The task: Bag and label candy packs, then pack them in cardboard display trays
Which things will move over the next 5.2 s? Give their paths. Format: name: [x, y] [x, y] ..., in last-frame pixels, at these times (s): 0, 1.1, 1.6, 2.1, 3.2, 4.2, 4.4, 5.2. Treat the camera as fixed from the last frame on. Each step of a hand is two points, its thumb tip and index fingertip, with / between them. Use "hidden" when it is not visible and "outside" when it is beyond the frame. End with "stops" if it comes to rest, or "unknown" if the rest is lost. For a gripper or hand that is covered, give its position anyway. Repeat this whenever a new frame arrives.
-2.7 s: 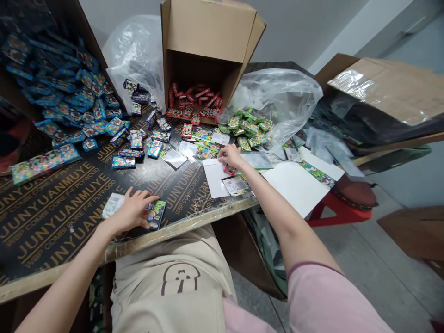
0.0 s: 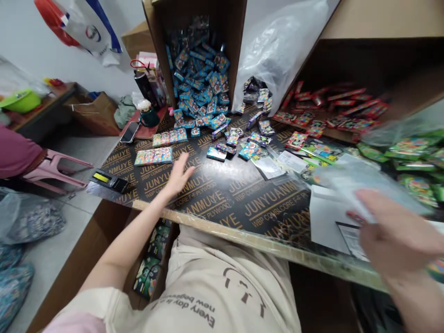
clear bag with green and black printed card: hidden [229, 206] [224, 189] [227, 189] [249, 219] [243, 187] [253, 198] [258, 209]
empty clear plastic sleeve: [361, 185] [263, 180] stops
left hand: [194, 167]/[191, 156] [222, 196]/[239, 198] [234, 215]/[218, 181] [226, 209]/[221, 178] [246, 240]/[253, 220] [236, 204]/[233, 192] [244, 212]/[241, 196] [249, 195]/[250, 192]
right hand: [365, 215]/[358, 189] outside unknown

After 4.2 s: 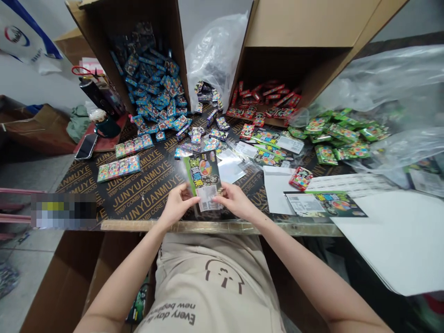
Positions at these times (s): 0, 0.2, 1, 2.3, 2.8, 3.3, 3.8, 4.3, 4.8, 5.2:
filled candy bag with printed card: [119, 167] [119, 167] [119, 167] [116, 168] [134, 142] [129, 144] stops
clear bag with green and black printed card: [205, 180] [215, 188] [212, 197] [196, 180] [182, 185] [179, 189] [160, 191] [154, 194] [160, 194] [164, 194]
small blue candy box: [183, 153] [183, 153] [183, 153] [183, 153] [183, 153] [183, 153] [181, 159] [187, 175] [198, 177] [196, 189]
left hand: [202, 197]/[199, 187] [210, 202]/[207, 189] [207, 186]/[207, 183] [146, 174]/[140, 160] [141, 152]/[135, 137] [161, 163]/[154, 143] [177, 198]/[172, 174] [185, 180]/[184, 184] [178, 203]/[176, 174] [180, 203]/[176, 169]

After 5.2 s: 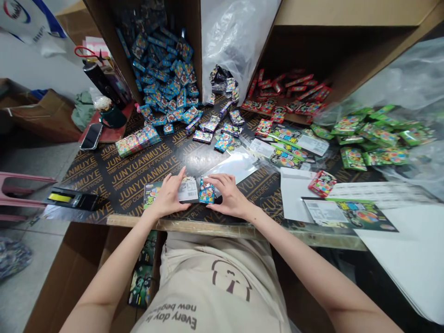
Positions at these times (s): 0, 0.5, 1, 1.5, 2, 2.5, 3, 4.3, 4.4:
clear bag with green and black printed card: [171, 193] [175, 190] [177, 190] [169, 191] [169, 191] [177, 190] [181, 185] [199, 182] [199, 183]
small purple candy box: [203, 136] [203, 136] [199, 138] [202, 184] [204, 182] [219, 178] [213, 180] [229, 174] [231, 175]
left hand: [188, 203]/[185, 168] [192, 200]/[184, 163] [194, 198]/[192, 170] [191, 177]/[196, 179] [210, 184]/[212, 189] [190, 201]/[188, 170] [190, 196]/[187, 163] [206, 192]/[201, 163] [205, 193]/[201, 164]
right hand: [207, 204]/[203, 181] [203, 198]/[203, 173] [203, 144]/[203, 133] [211, 188]/[205, 174] [210, 196]/[211, 159] [216, 190]/[216, 164] [210, 196]/[217, 162] [226, 172]/[224, 162] [226, 172]/[224, 162]

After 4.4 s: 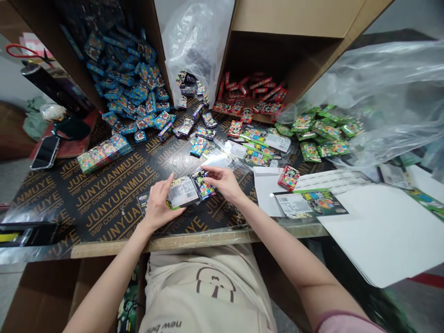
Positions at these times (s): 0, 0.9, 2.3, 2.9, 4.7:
clear bag with green and black printed card: [173, 195] [174, 196] [175, 201] [171, 204] [157, 211]
small purple candy box: [203, 185] [201, 184] [202, 187] [199, 195] hidden
small red candy box: [235, 129] [235, 129] [235, 129] [235, 129] [230, 119]
left hand: [183, 203]/[173, 174] [184, 206]/[174, 175] [185, 211]/[178, 179] [189, 209]/[180, 182] [184, 205]/[180, 187]
right hand: [201, 180]/[198, 169] [202, 178]/[199, 168] [204, 181]/[205, 166] [201, 189]/[198, 182] [234, 126]/[228, 122]

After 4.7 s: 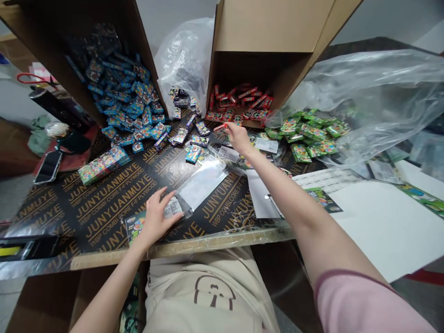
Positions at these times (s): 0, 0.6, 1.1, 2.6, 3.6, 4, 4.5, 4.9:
clear bag with green and black printed card: [154, 217] [146, 229] [146, 229] [177, 210] [147, 226] [143, 225] [156, 222] [152, 216]
small red candy box: [221, 128] [180, 220] [179, 230] hidden hidden hidden hidden hidden
small green candy box: [300, 153] [300, 153] [300, 153] [300, 153] [196, 216] [197, 206] [190, 203] [193, 196]
left hand: [180, 211]/[177, 193] [182, 215]/[187, 218] [183, 217]/[183, 221] [193, 214]/[178, 182] [202, 233]/[191, 237] [175, 216]/[169, 204] [169, 230]/[162, 193] [168, 224]/[157, 184]
right hand: [225, 134]/[220, 130] [191, 238]/[181, 187] [185, 240]/[174, 204] [233, 183]/[234, 165] [208, 233]/[197, 206] [192, 228]/[183, 202] [186, 230]/[177, 198] [188, 223]/[173, 190]

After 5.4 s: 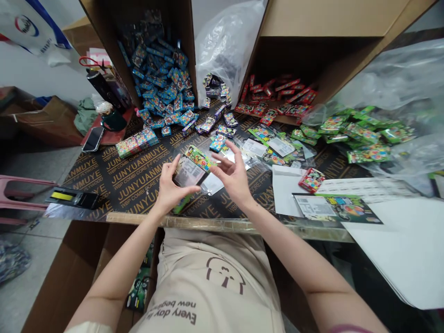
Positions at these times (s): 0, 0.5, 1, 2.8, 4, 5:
clear bag with green and black printed card: [191, 173] [207, 189] [219, 194] [228, 200] [188, 197] [199, 194]
small red candy box: [312, 179] [312, 179] [312, 179] [312, 179] [313, 182] [282, 180]
left hand: [196, 184]/[182, 158] [191, 171]/[199, 171] [209, 176]/[207, 175] [221, 181]/[220, 182] [170, 180]/[166, 178] [200, 177]/[198, 159]
right hand: [210, 167]/[222, 142] [213, 159]/[221, 149] [228, 169]/[223, 171] [299, 159]/[300, 162] [300, 181]/[306, 154] [307, 173]/[308, 173]

